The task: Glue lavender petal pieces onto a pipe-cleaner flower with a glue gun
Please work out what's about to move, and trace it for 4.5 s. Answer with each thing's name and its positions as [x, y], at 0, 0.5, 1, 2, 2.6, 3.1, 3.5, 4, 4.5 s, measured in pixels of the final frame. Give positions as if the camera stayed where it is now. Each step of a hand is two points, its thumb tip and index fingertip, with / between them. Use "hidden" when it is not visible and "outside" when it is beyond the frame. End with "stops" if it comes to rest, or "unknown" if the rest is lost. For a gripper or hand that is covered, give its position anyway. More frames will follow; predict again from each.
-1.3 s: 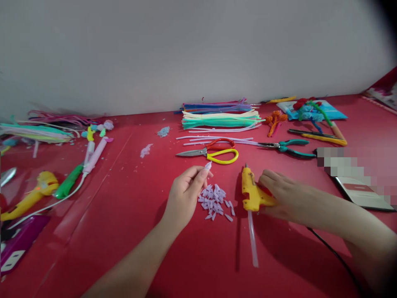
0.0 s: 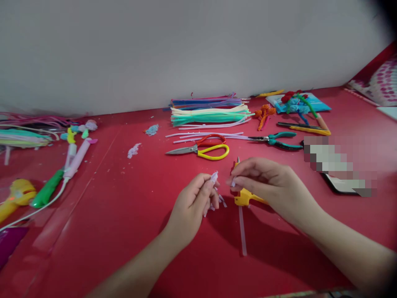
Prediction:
lavender pipe-cleaner flower: [213, 178] [223, 188] [223, 190] stops
small lavender petal piece: [233, 184] [227, 185] [226, 188] hidden hidden hidden hidden hidden hidden
left hand: [192, 180]/[197, 189] [198, 189]/[203, 199] [205, 192]/[203, 201] [202, 196]/[205, 201] [200, 195]/[204, 203] stops
right hand: [215, 179]/[213, 178] [212, 182]/[211, 186] [212, 183]/[211, 187] [212, 187]/[215, 193] stops

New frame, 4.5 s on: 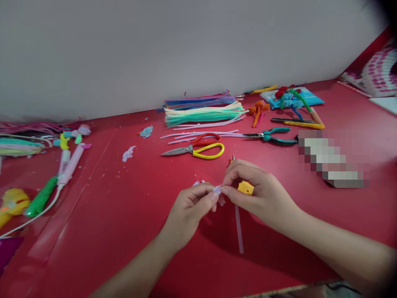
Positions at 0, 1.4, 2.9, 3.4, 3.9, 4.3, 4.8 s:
yellow hot glue gun: [241, 189] [241, 189] [241, 189] [236, 182] [237, 165] [242, 169] [239, 170]
lavender pipe-cleaner flower: [217, 190] [218, 190] [218, 191] [201, 172] [189, 165] [192, 167] [193, 168]
left hand: [194, 193]/[198, 203] [194, 192]/[200, 204] [194, 194]/[198, 206] [177, 174]/[187, 185] [166, 167]/[174, 178] [170, 170]/[177, 181] [171, 172]/[179, 184]
right hand: [205, 187]/[207, 193] [207, 187]/[207, 193] [206, 187]/[206, 193] [223, 192]/[227, 182] [219, 182]/[218, 174] [219, 183]/[211, 189] [216, 184]/[223, 196]

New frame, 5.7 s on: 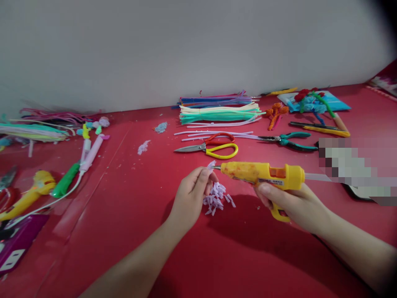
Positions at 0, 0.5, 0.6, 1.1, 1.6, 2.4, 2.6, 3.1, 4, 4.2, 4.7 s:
yellow hot glue gun: [263, 174] [263, 173] [263, 175] [249, 186] [252, 190] stops
lavender pipe-cleaner flower: [210, 166] [210, 166] [210, 166] [200, 159] [215, 170] [210, 167] [212, 168] [217, 175] stops
small lavender petal piece: hidden hidden hidden hidden hidden [223, 166] [226, 171] [219, 173] hidden hidden hidden
left hand: [187, 168]/[193, 182] [187, 168]/[193, 182] [188, 169]/[193, 183] [178, 162]/[185, 170] [191, 170]/[194, 179] [187, 168]/[193, 176] [190, 170]/[195, 179] [194, 177]/[199, 186] [198, 180]/[199, 183] [196, 179]/[199, 184] [193, 177]/[196, 184]
right hand: [236, 185]/[251, 204] [234, 186]/[250, 204] [233, 187]/[241, 202] [246, 194]/[240, 186] [212, 197]/[213, 200] [213, 168]/[203, 171] [207, 167]/[205, 168] [202, 170]/[201, 173] [207, 172]/[208, 175] stops

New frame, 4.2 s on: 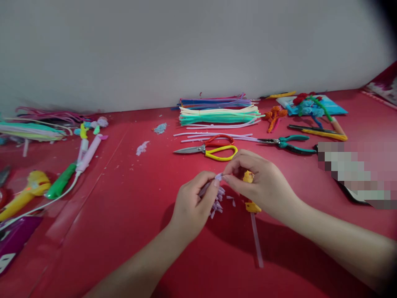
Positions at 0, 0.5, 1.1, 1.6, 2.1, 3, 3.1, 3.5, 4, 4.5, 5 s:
lavender pipe-cleaner flower: [218, 178] [217, 177] [219, 179] [217, 178] [223, 184] [215, 175] [213, 172] [217, 177] [219, 181] stops
left hand: [196, 181]/[198, 186] [193, 179]/[195, 186] [194, 185]/[197, 186] [193, 184]/[197, 185] [193, 191]/[198, 185] [193, 179]/[193, 180] [192, 175]/[193, 179] [198, 177]/[198, 187] [200, 180]/[202, 190] stops

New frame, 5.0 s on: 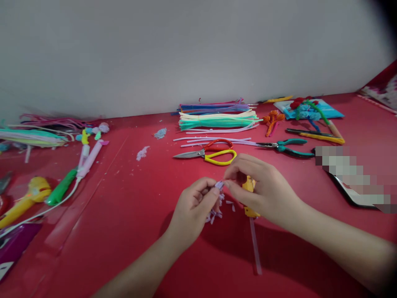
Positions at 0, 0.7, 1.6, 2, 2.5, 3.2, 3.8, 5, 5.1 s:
yellow hot glue gun: [251, 198] [251, 198] [251, 198] [251, 198] [251, 198] [251, 198] [251, 198] [253, 180] [264, 164]
lavender pipe-cleaner flower: [219, 185] [218, 185] [218, 185] [218, 184] [220, 187] [218, 184] [218, 184] [196, 160] [199, 158]
left hand: [198, 187]/[200, 195] [196, 185]/[199, 195] [197, 185]/[200, 194] [196, 184]/[199, 195] [198, 188]/[201, 195] [195, 185]/[199, 193] [197, 185]/[199, 192] [175, 163]/[180, 164] [177, 166]/[183, 168]
right hand: [210, 180]/[209, 184] [208, 183]/[207, 186] [208, 184]/[208, 187] [209, 182]/[209, 185] [208, 182]/[210, 187] [209, 181]/[207, 184] [207, 182]/[208, 186] [252, 191]/[236, 181] [245, 176]/[239, 175]

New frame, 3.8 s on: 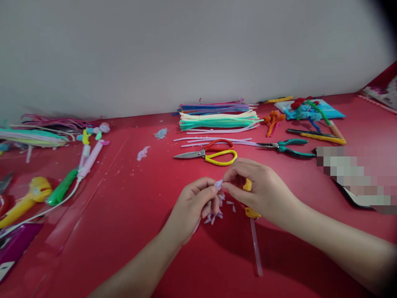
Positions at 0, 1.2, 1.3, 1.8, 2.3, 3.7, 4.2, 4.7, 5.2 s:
yellow hot glue gun: [251, 199] [254, 180] [265, 164] [249, 188] hidden [248, 195] [248, 195] [245, 198] [249, 182]
lavender pipe-cleaner flower: [218, 185] [196, 160] [200, 159] [200, 176] [198, 178] [199, 180] [200, 180] [199, 179] [195, 175]
left hand: [197, 186]/[200, 193] [175, 163]/[181, 164] [177, 167]/[183, 168] [177, 181]/[183, 176] [180, 184]/[186, 179] [182, 186]/[184, 191] [180, 188]/[183, 191] [181, 187]/[183, 191] [176, 180]/[176, 187]
right hand: [207, 182]/[208, 187] [252, 191]/[237, 182] [245, 176]/[239, 175] [221, 202]/[207, 195] unknown

